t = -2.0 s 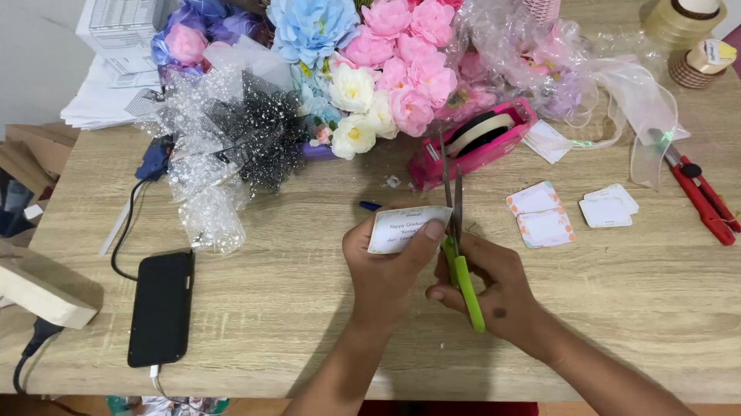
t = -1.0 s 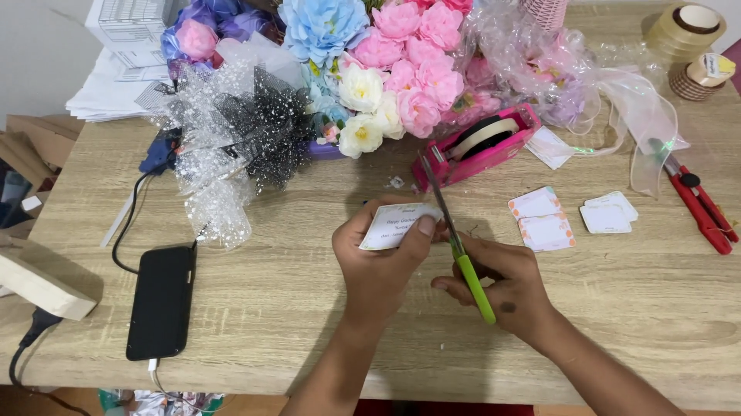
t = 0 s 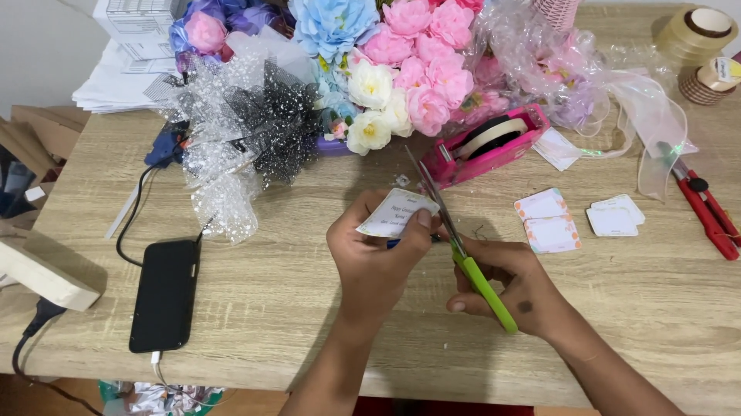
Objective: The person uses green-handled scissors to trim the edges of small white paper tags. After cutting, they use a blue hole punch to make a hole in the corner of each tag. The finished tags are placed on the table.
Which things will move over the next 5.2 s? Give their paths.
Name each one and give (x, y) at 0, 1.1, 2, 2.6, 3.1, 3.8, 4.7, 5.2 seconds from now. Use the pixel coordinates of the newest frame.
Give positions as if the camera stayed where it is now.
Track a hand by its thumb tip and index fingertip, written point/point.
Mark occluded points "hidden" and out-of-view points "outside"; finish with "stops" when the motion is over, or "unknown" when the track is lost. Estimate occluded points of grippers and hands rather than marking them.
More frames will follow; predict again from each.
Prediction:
green-handled scissors: (457, 246) (460, 245) (459, 242) (456, 240) (455, 239) (473, 231) (460, 237) (460, 236)
white printed paper tag: (397, 214) (400, 216) (401, 216) (409, 224) (409, 223) (414, 204) (400, 210) (399, 209)
left hand: (425, 215)/(411, 225) (428, 214)/(398, 238) (433, 212)/(416, 221) (433, 211)/(410, 245) (431, 211)/(406, 245) (438, 211)/(432, 223) (437, 206)/(431, 210) (434, 206)/(424, 213)
right hand: (445, 304)/(439, 238) (450, 300)/(443, 235) (440, 304)/(434, 242) (439, 298)/(438, 247) (438, 296)/(439, 251) (444, 286)/(447, 227) stops

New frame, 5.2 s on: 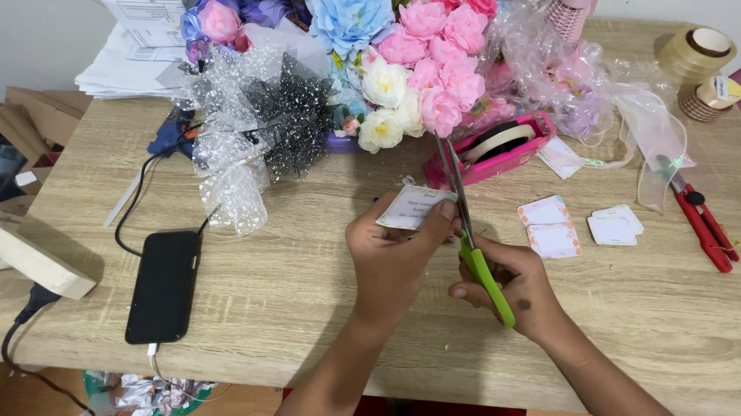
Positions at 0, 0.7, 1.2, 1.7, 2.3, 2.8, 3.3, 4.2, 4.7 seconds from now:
green-handled scissors: (469, 237) (502, 225) (551, 191) (529, 199) (476, 229) (472, 229) (470, 228) (482, 235) (479, 237)
white printed paper tag: (416, 207) (424, 208) (468, 228) (458, 212) (439, 219) (433, 221) (430, 221) (426, 209) (421, 209)
left hand: (451, 205)/(440, 211) (454, 203)/(457, 210) (496, 222)/(473, 259) (462, 203)/(468, 237) (459, 198)/(467, 201) (451, 193)/(459, 215) (449, 191)/(456, 215) (458, 209)/(460, 229) (454, 210)/(455, 231)
right hand: (449, 290)/(449, 233) (468, 272)/(464, 233) (504, 234)/(523, 183) (487, 241)/(499, 195) (460, 277)/(458, 229) (454, 281)/(452, 232) (455, 285)/(455, 231) (478, 291)/(466, 242) (472, 294)/(461, 241)

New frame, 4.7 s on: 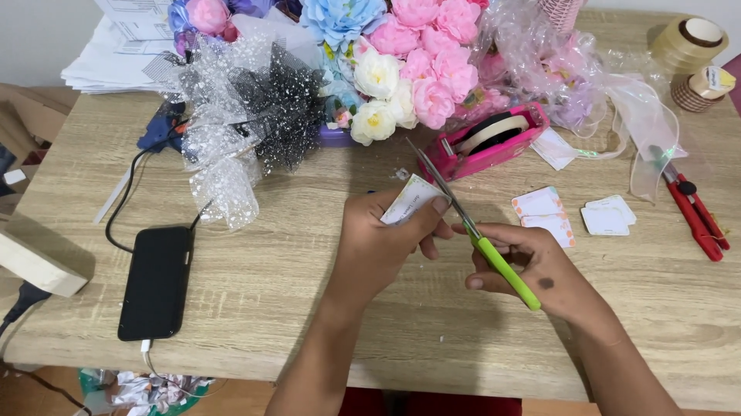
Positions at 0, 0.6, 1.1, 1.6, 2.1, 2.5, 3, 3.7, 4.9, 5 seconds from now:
white printed paper tag: (413, 201) (411, 199) (410, 199) (429, 217) (429, 221) (428, 223) (428, 222) (422, 221) (412, 216) (412, 217)
left hand: (446, 201)/(448, 223) (442, 200)/(444, 223) (444, 200)/(445, 228) (451, 199)/(444, 198) (444, 200)/(440, 197) (442, 201)/(440, 200) (442, 200)/(440, 200) (442, 202)/(438, 200) (439, 200)/(436, 210) (438, 199)/(434, 211)

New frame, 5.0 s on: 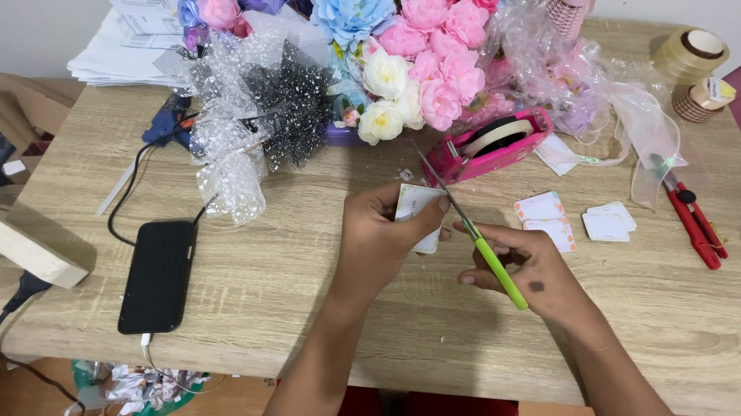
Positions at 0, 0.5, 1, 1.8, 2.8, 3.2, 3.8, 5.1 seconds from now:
green-handled scissors: (472, 229) (483, 218) (509, 209) (471, 231) (472, 231) (472, 229) (472, 232) (468, 234)
white printed paper tag: (419, 216) (414, 210) (441, 192) (416, 193) (417, 201) (416, 200) (408, 189) (406, 186)
left hand: (446, 199)/(441, 211) (433, 195)/(442, 192) (460, 203)/(450, 194) (446, 193)/(426, 206) (444, 192)/(427, 204) (445, 192)/(429, 202) (443, 198)/(433, 197) (441, 198)/(430, 184)
right hand: (462, 283)/(457, 228) (469, 272)/(465, 217) (481, 250)/(483, 204) (457, 282)/(448, 228) (461, 282)/(455, 232) (463, 278)/(455, 233) (460, 289)/(450, 233) (458, 290)/(450, 237)

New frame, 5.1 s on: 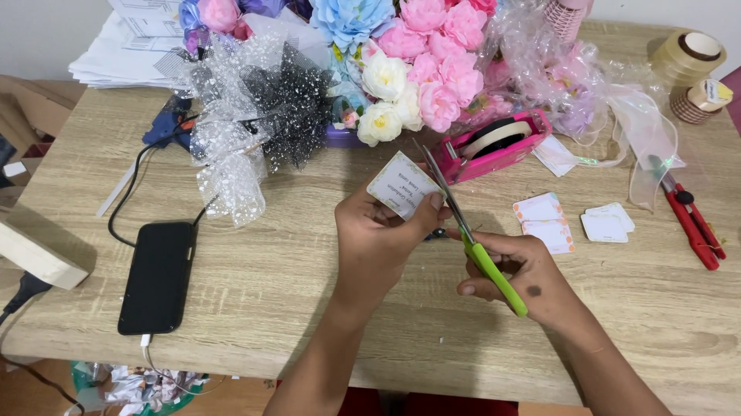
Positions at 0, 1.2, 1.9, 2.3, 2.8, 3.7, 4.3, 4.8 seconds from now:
white printed paper tag: (405, 187) (416, 204) stops
left hand: (440, 199)/(428, 185) (444, 197)/(425, 194) (441, 194)/(420, 202) stops
right hand: (457, 291)/(449, 238) (456, 286)/(449, 229) (451, 282)/(446, 228) (452, 285)/(446, 230) (452, 279)/(447, 227) stops

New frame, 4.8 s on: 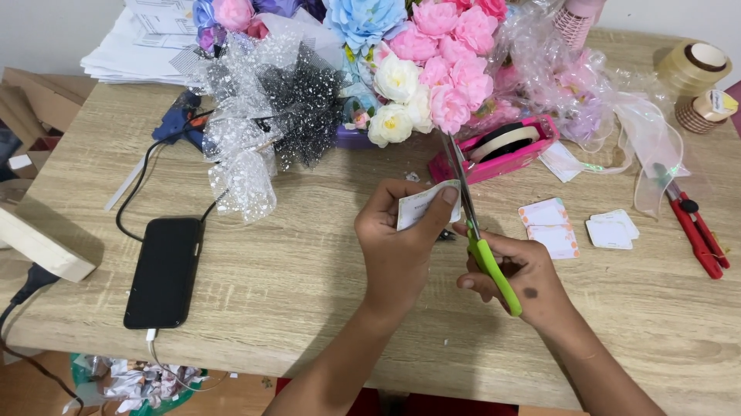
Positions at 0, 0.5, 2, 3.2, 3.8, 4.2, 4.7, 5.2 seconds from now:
green-handled scissors: (474, 230) (475, 228) (484, 232) (478, 230) (547, 202) (503, 224) (484, 232) (476, 231)
white printed paper tag: (427, 205) (429, 208) (443, 202) (432, 199) (454, 197) (457, 215) (438, 213) (434, 212)
left hand: (451, 192)/(430, 205) (459, 197)/(439, 195) (479, 204)/(473, 208) (468, 201)/(465, 209) (490, 209)/(472, 185) (470, 204)/(468, 192) (468, 200)/(472, 199) (454, 195)/(463, 207)
right hand: (459, 278)/(456, 228) (460, 276)/(456, 229) (461, 288)/(464, 226) (459, 282)/(459, 227) (503, 245)/(510, 197) (474, 271)/(480, 223) (463, 286)/(463, 231) (462, 282)/(457, 232)

